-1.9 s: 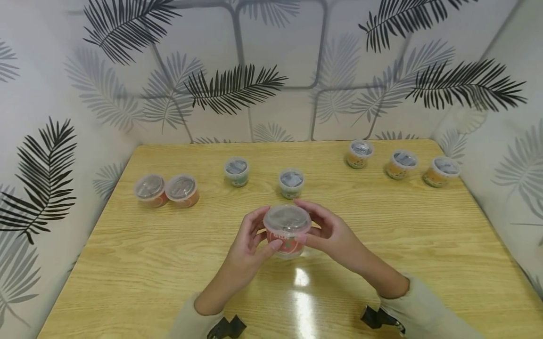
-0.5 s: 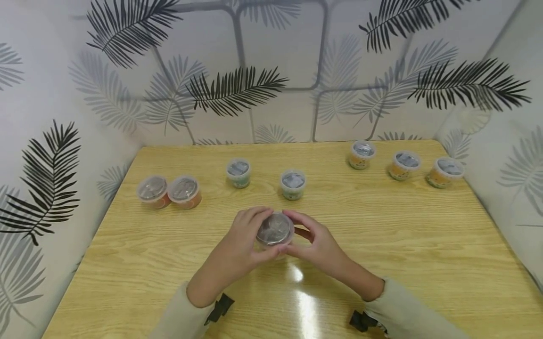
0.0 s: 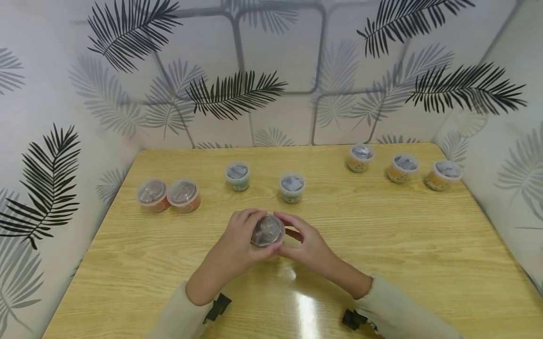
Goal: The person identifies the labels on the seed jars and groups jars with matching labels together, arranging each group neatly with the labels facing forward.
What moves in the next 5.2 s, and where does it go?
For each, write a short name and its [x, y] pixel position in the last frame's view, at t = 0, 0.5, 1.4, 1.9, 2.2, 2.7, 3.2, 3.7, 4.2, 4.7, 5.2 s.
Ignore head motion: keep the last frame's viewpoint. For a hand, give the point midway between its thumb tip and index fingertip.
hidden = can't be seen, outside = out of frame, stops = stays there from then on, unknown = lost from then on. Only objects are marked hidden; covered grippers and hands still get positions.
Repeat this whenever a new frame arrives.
red-label seed jar: [267, 234] [250, 224] [223, 203] [224, 198] [223, 195] [222, 192] [219, 191] [219, 192] [218, 191] stops
green-label seed jar: [238, 176] [238, 176] [238, 176] [238, 176] [236, 175] [236, 176] [237, 177] [240, 180] [241, 185] [248, 178] [264, 188]
left hand: [275, 225] [259, 217] [232, 198] [231, 193] [230, 192] [229, 190] [226, 189] [227, 190] [226, 190] [229, 185] [254, 195]
right hand: [275, 225] [274, 214] [252, 174] [248, 172] [244, 171] [240, 169] [240, 171] [243, 174] [244, 179] [249, 171] [276, 175]

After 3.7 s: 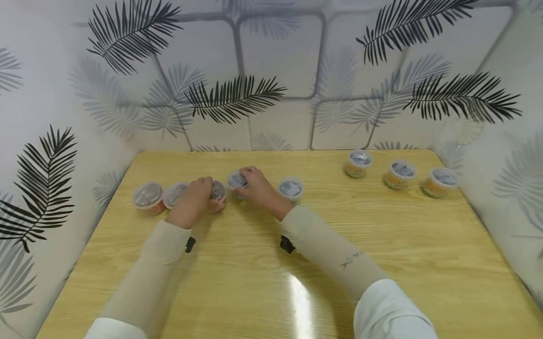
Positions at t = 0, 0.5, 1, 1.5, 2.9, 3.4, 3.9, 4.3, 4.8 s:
green-label seed jar: [238, 184] [239, 189] [245, 182] [263, 192] [276, 219] [284, 223] [284, 231] stops
left hand: [225, 193] [223, 193] [226, 188] [252, 199] [271, 226] [276, 226] [276, 221] [279, 224] [279, 227]
right hand: [241, 178] [241, 182] [247, 175] [274, 179] [292, 210] [296, 208] [294, 214] stops

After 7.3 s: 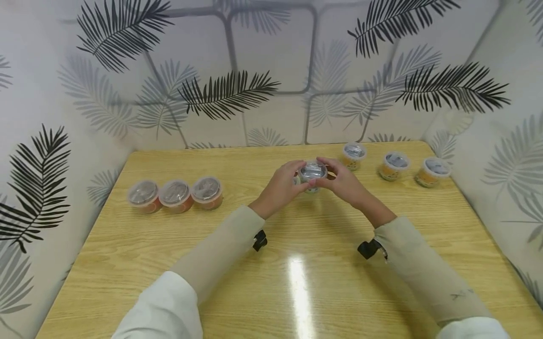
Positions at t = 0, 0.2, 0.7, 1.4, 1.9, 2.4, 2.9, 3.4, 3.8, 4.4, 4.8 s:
left hand: [310, 172] [312, 173] [308, 179] [308, 185] [307, 185] [307, 185] [318, 170] [341, 157] [343, 157] [344, 164] [344, 153]
right hand: [312, 168] [313, 168] [311, 173] [313, 176] [311, 177] [311, 176] [330, 153] [348, 144] [345, 153] [346, 156] [351, 147]

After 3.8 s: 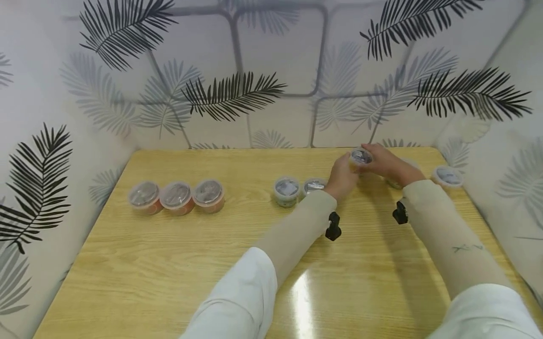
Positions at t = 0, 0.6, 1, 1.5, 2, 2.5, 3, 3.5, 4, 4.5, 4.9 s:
orange-label seed jar: [360, 161] [361, 164] [366, 157] [355, 169] [325, 212] [309, 241] [310, 240] [304, 236] [302, 238] [303, 235] [314, 232]
left hand: [351, 163] [351, 170] [352, 159] [341, 168] [315, 208] [299, 233] [299, 237] [294, 219] [293, 220] [299, 220] [309, 217]
right hand: [352, 158] [353, 162] [359, 152] [351, 160] [327, 194] [311, 215] [314, 217] [309, 220] [306, 219] [308, 220] [318, 219]

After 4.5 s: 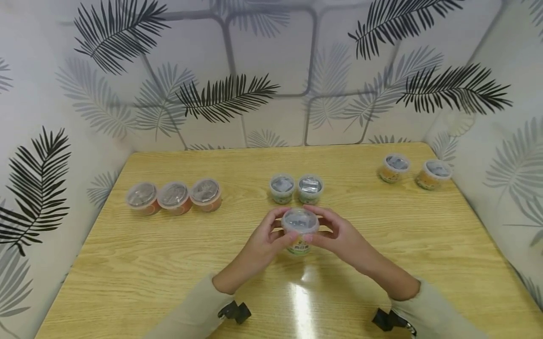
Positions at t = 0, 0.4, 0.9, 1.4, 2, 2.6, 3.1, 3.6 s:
orange-label seed jar: [300, 231] [310, 227] [329, 213] [351, 184] [364, 166] [368, 174] [372, 179] [372, 172]
left hand: [295, 216] [305, 214] [323, 201] [344, 177] [358, 159] [361, 168] [365, 174] [364, 168]
right hand: [304, 217] [313, 215] [332, 202] [349, 179] [357, 162] [360, 170] [363, 175] [363, 169]

